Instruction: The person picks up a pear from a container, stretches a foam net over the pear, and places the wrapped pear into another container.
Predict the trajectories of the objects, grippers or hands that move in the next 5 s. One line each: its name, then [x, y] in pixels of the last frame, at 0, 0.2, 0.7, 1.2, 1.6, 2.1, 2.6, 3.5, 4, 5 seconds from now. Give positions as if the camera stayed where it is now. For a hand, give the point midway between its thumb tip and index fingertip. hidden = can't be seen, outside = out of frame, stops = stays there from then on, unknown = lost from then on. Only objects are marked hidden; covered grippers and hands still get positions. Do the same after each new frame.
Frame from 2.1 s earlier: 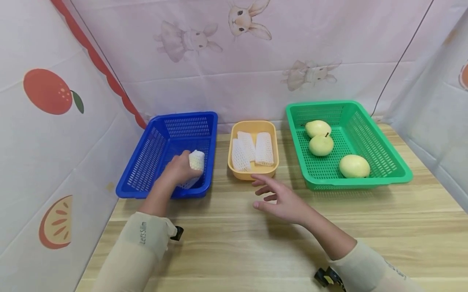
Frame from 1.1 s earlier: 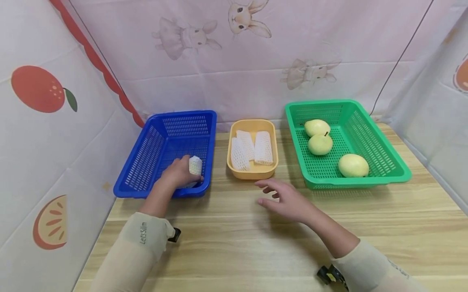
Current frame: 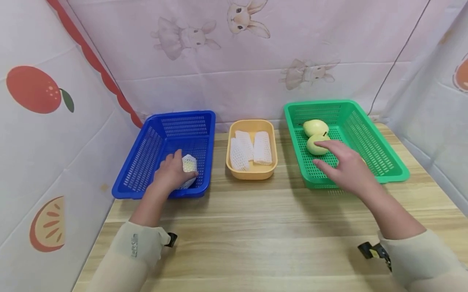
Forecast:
yellow pear: [352, 165] [352, 165] [352, 165] [352, 165] [352, 165] [350, 162] [340, 152] [305, 159] [284, 173] [266, 175]
left hand: [185, 161] [189, 157] [214, 158] [237, 166] [249, 172] [267, 178] [276, 177] [270, 167] [268, 165] [260, 166]
right hand: [310, 153] [322, 150] [339, 146] [343, 151] [341, 158] [338, 159] [328, 151] [296, 158] [274, 173] [258, 175]

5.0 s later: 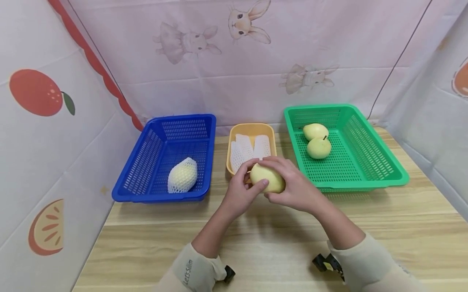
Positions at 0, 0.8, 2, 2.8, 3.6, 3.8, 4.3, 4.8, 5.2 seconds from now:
yellow pear: [267, 178] [263, 178] [260, 178] [261, 192] [259, 202] stops
left hand: [260, 169] [255, 169] [253, 174] [256, 189] [255, 202] stops
right hand: [259, 179] [258, 178] [265, 174] [262, 189] [260, 201] stops

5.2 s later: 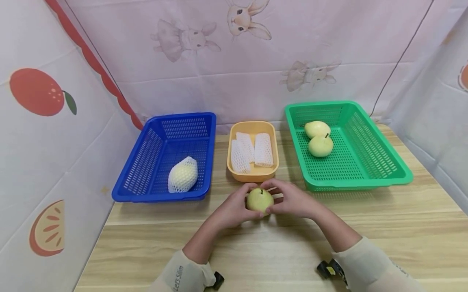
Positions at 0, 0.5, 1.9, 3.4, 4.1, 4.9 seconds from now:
white foam net sleeve: [239, 157] [239, 157] [239, 157] [246, 149] [248, 157] [257, 165]
left hand: [258, 200] [259, 201] [258, 199] [240, 166] [241, 161] [249, 167]
right hand: [260, 200] [260, 198] [239, 160] [257, 154] [259, 165] [263, 165]

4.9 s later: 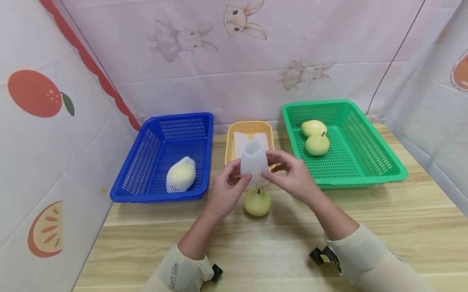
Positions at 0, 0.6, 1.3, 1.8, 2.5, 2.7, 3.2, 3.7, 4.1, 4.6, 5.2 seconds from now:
white foam net sleeve: [254, 164] [257, 170] [258, 183] [259, 184] [257, 185] [257, 185] [257, 188] [256, 191] [257, 192] [256, 193] [257, 196]
left hand: [246, 166] [248, 172] [250, 182] [253, 187] [253, 191] [253, 192] [253, 194] [253, 195] [253, 196] [253, 198] [252, 201]
right hand: [260, 164] [262, 172] [260, 179] [258, 188] [258, 192] [258, 192] [258, 194] [257, 195] [258, 197] [259, 201] [260, 206]

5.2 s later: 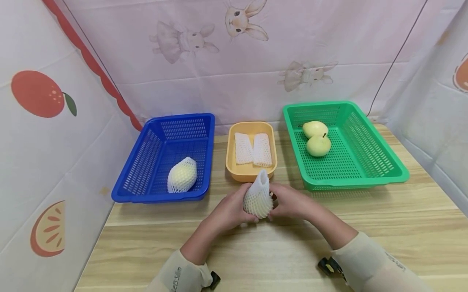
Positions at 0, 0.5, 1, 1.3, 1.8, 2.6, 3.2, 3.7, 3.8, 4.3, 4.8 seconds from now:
yellow pear: [258, 203] [258, 203] [258, 203] [258, 203] [258, 202] [258, 195] [258, 193] [258, 192] [258, 192] [256, 189] [255, 189]
white foam net sleeve: [258, 197] [258, 197] [258, 198] [258, 198] [258, 198] [258, 192] [258, 190] [258, 191] [258, 191] [256, 188] [254, 188]
left hand: [253, 202] [253, 203] [253, 202] [256, 200] [253, 202] [253, 193] [253, 193] [253, 195] [254, 194] [253, 186] [250, 184]
right hand: [261, 206] [259, 206] [256, 205] [255, 205] [256, 205] [254, 195] [255, 195] [256, 195] [256, 195] [254, 192] [253, 192]

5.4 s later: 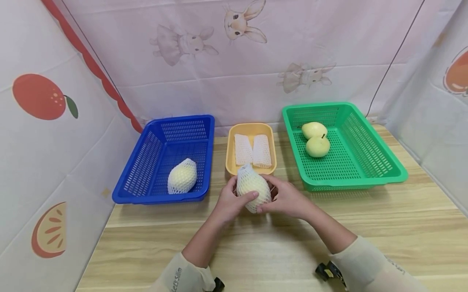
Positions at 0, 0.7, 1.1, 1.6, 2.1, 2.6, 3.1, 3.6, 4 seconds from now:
yellow pear: [254, 191] [254, 190] [254, 188] [254, 185] [254, 186] [251, 185] [250, 185] [245, 181] [234, 173]
white foam net sleeve: [253, 189] [254, 190] [254, 187] [253, 185] [254, 185] [251, 184] [250, 184] [245, 180] [234, 172]
left hand: [249, 182] [248, 182] [248, 179] [247, 179] [246, 176] [247, 178] [248, 180] [243, 177] [233, 169]
right hand: [252, 191] [253, 185] [255, 184] [256, 184] [257, 184] [254, 185] [253, 184] [252, 181] [253, 178]

